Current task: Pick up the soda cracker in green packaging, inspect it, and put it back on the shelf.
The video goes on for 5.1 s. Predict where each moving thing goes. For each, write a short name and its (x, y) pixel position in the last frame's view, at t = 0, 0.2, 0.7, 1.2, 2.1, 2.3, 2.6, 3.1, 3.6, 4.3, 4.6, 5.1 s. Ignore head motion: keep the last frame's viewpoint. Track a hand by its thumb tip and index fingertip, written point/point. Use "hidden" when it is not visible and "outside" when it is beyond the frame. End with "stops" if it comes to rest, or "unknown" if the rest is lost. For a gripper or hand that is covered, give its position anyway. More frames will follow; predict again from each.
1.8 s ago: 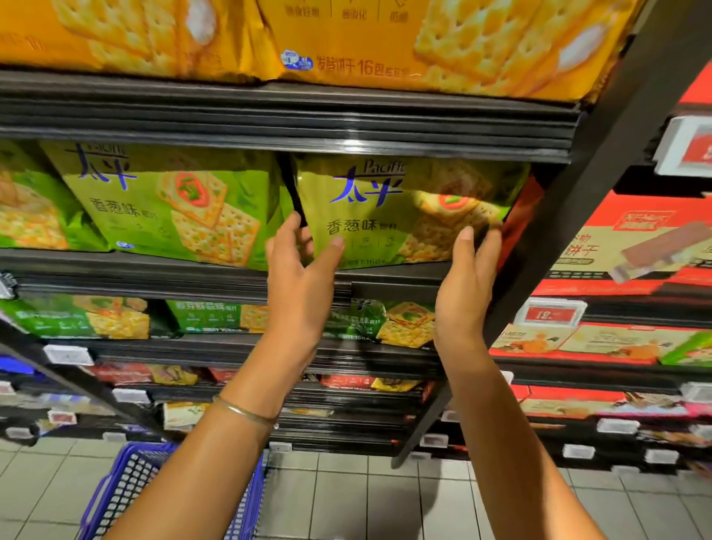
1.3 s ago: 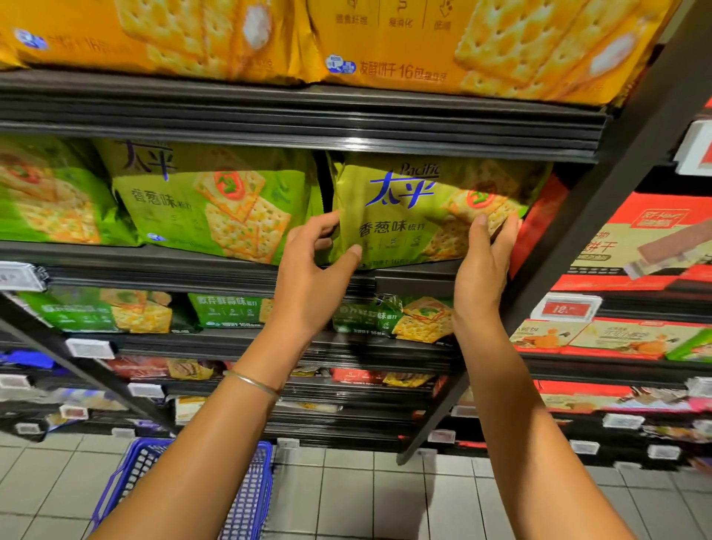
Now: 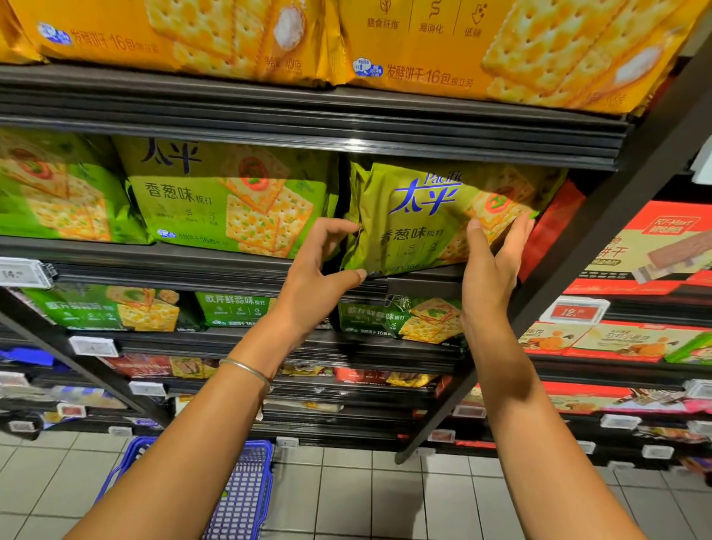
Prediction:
green soda cracker pack: (447, 216) (440, 220) (378, 248) (352, 324) (209, 482) (194, 498) (161, 515) (165, 528) (178, 515) (153, 483) (173, 515) (180, 487)
left hand: (364, 277)/(359, 235) (380, 282)/(351, 240) (323, 270)/(313, 244) (231, 311)/(275, 311) (89, 440)/(113, 467) (68, 466)/(67, 493) (31, 477)/(26, 490) (10, 462)/(51, 460) (57, 491)/outside (29, 427)/(18, 448) (116, 482)/(140, 488) (115, 482)/(126, 537)
right hand: (475, 220)/(527, 213) (475, 221)/(525, 214) (484, 229)/(501, 218) (447, 275)/(415, 273) (332, 443)/(304, 454) (315, 457)/(287, 451) (324, 481)/(290, 523) outside (300, 536)/(300, 502) (288, 504)/(295, 486) (209, 510)/(225, 473) (281, 430)/(272, 432)

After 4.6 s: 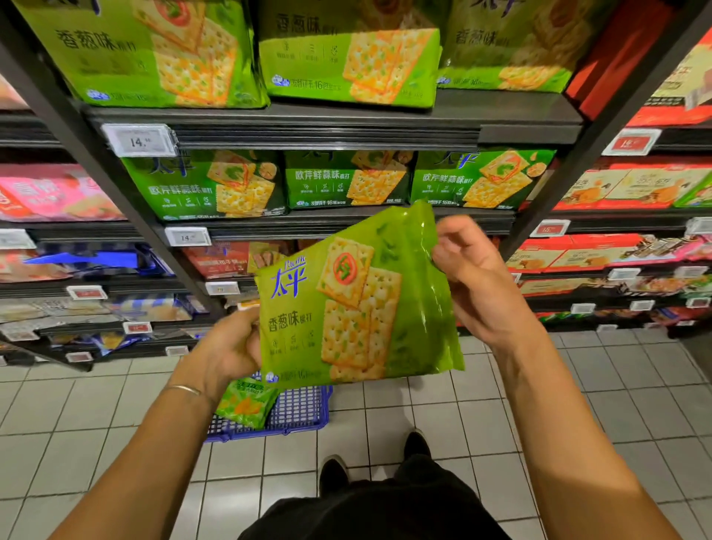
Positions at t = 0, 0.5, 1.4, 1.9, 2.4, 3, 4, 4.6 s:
green soda cracker pack: (356, 303) (346, 293) (375, 280) (352, 301) (366, 295) (367, 256) (484, 78) (539, 49)
left hand: (274, 312)/(292, 317) (278, 308)/(306, 338) (270, 226)/(310, 254) (340, 266)/(346, 246) (332, 321)/(328, 255) (306, 275)/(339, 286) (473, 55)/(440, 37) (501, 35)/(479, 35)
right hand: (429, 252)/(430, 232) (432, 232)/(421, 237) (417, 288)/(388, 295) (405, 288)/(372, 295) (445, 257)/(415, 254) (437, 203)/(418, 181) (569, 60)/(568, 45) (599, 33)/(634, 23)

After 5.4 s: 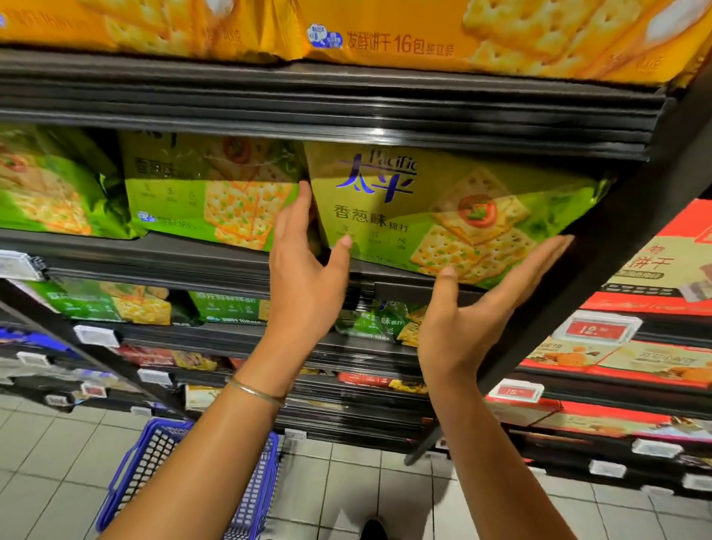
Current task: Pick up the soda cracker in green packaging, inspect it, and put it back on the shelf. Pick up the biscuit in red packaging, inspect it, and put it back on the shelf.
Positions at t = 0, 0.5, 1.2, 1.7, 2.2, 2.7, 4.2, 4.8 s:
green soda cracker pack: (445, 214) (437, 206) (439, 208) (439, 208) (446, 208) (444, 206) (409, 213) (409, 213)
green soda cracker pack: (211, 189) (211, 189) (220, 196) (229, 196) (203, 195) (200, 194) (249, 220) (249, 220)
left hand: (348, 237)/(302, 186) (363, 246)/(325, 201) (233, 199)/(199, 180) (228, 163)/(192, 181) (208, 177)/(150, 162) (210, 180)/(150, 161) (595, 368)/(584, 328) (705, 340)/(606, 285)
right hand: (448, 271)/(554, 248) (470, 235)/(557, 211) (316, 246)/(319, 219) (283, 255)/(308, 228) (307, 235)/(325, 229) (364, 198)/(359, 196) outside outside

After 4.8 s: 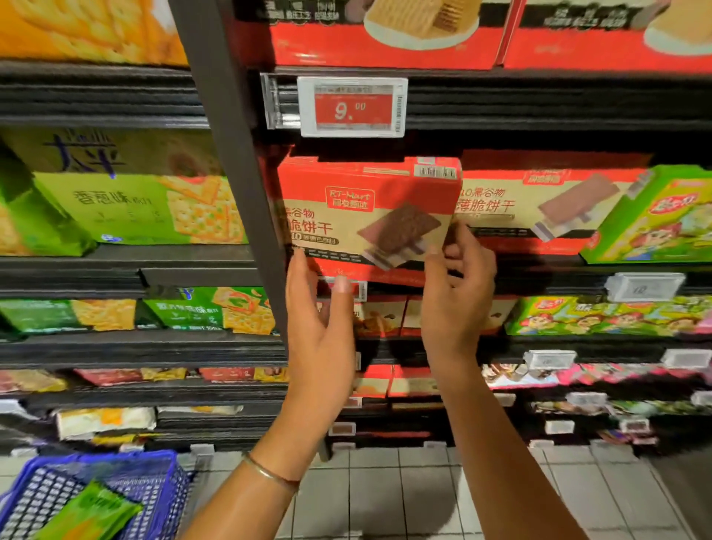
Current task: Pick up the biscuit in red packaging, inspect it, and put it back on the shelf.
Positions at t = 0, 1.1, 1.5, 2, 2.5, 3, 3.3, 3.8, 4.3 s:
red biscuit box: (367, 220) (400, 340) (357, 403) (336, 487) outside outside outside outside (390, 527)
left hand: (341, 278)/(299, 244) (325, 302)/(331, 294) (260, 371)/(301, 367) (212, 481)/(274, 461) outside outside outside outside outside
right hand: (437, 240)/(451, 220) (495, 318)/(468, 301) (432, 357)/(405, 345) (407, 463)/(389, 420) outside outside outside outside outside

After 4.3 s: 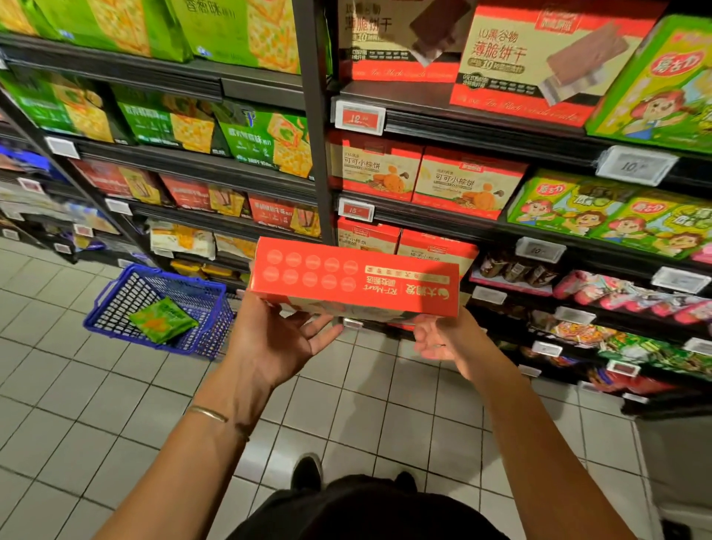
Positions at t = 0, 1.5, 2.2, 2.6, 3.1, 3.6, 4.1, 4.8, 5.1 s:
red biscuit box: (356, 283) (364, 323) (378, 316) (407, 315) (403, 314) (349, 362) (369, 324) (399, 307) (398, 300)
left hand: (291, 279)/(311, 281) (320, 338)/(362, 345) (315, 281)/(318, 270) (343, 353)/(347, 286) (328, 328)/(335, 280) (268, 277)/(334, 319) (365, 348)/(393, 377) (296, 281)/(331, 300) (300, 270)/(327, 289)
right hand: (419, 307)/(405, 321) (446, 256)/(438, 265) (456, 264)/(420, 269) (531, 267)/(463, 258) (516, 268)/(459, 256) (393, 300)/(362, 269) (442, 219)/(396, 249) (443, 281)/(414, 293) (439, 302)/(408, 308)

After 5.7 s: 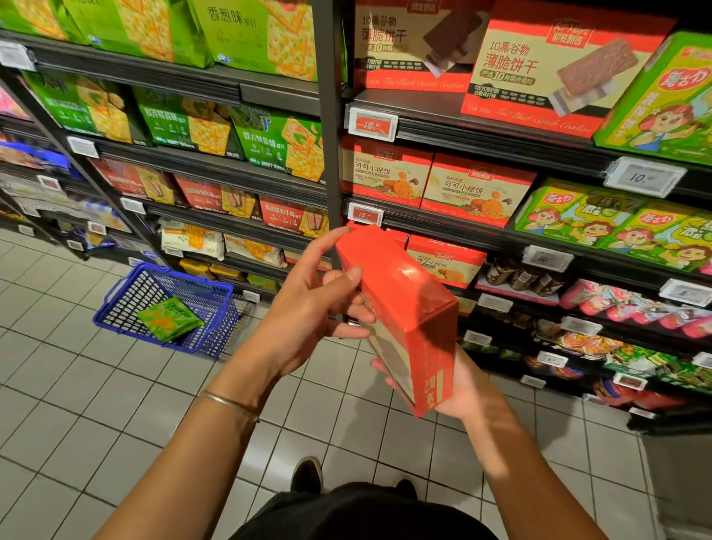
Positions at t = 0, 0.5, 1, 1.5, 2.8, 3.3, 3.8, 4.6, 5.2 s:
red biscuit box: (398, 317) (388, 317) (410, 300) (410, 296) (430, 48) (419, 37) (413, 29) (410, 34) (410, 24)
left hand: (361, 273)/(354, 230) (380, 324)/(368, 259) (365, 329)/(364, 259) (347, 274)/(369, 299) (383, 35)/(376, 14) (393, 19)/(374, 22) (428, 69)/(364, 20) (437, 77)/(369, 31) (490, 57)/(471, 2)
right hand: (408, 328)/(379, 339) (424, 323)/(423, 294) (441, 327)/(449, 278) (478, 267)/(456, 244) (463, 87)/(507, 47) (451, 70)/(502, 24) (445, 63)/(487, 40) (466, 72)/(472, 72) (596, 49)/(648, 5)

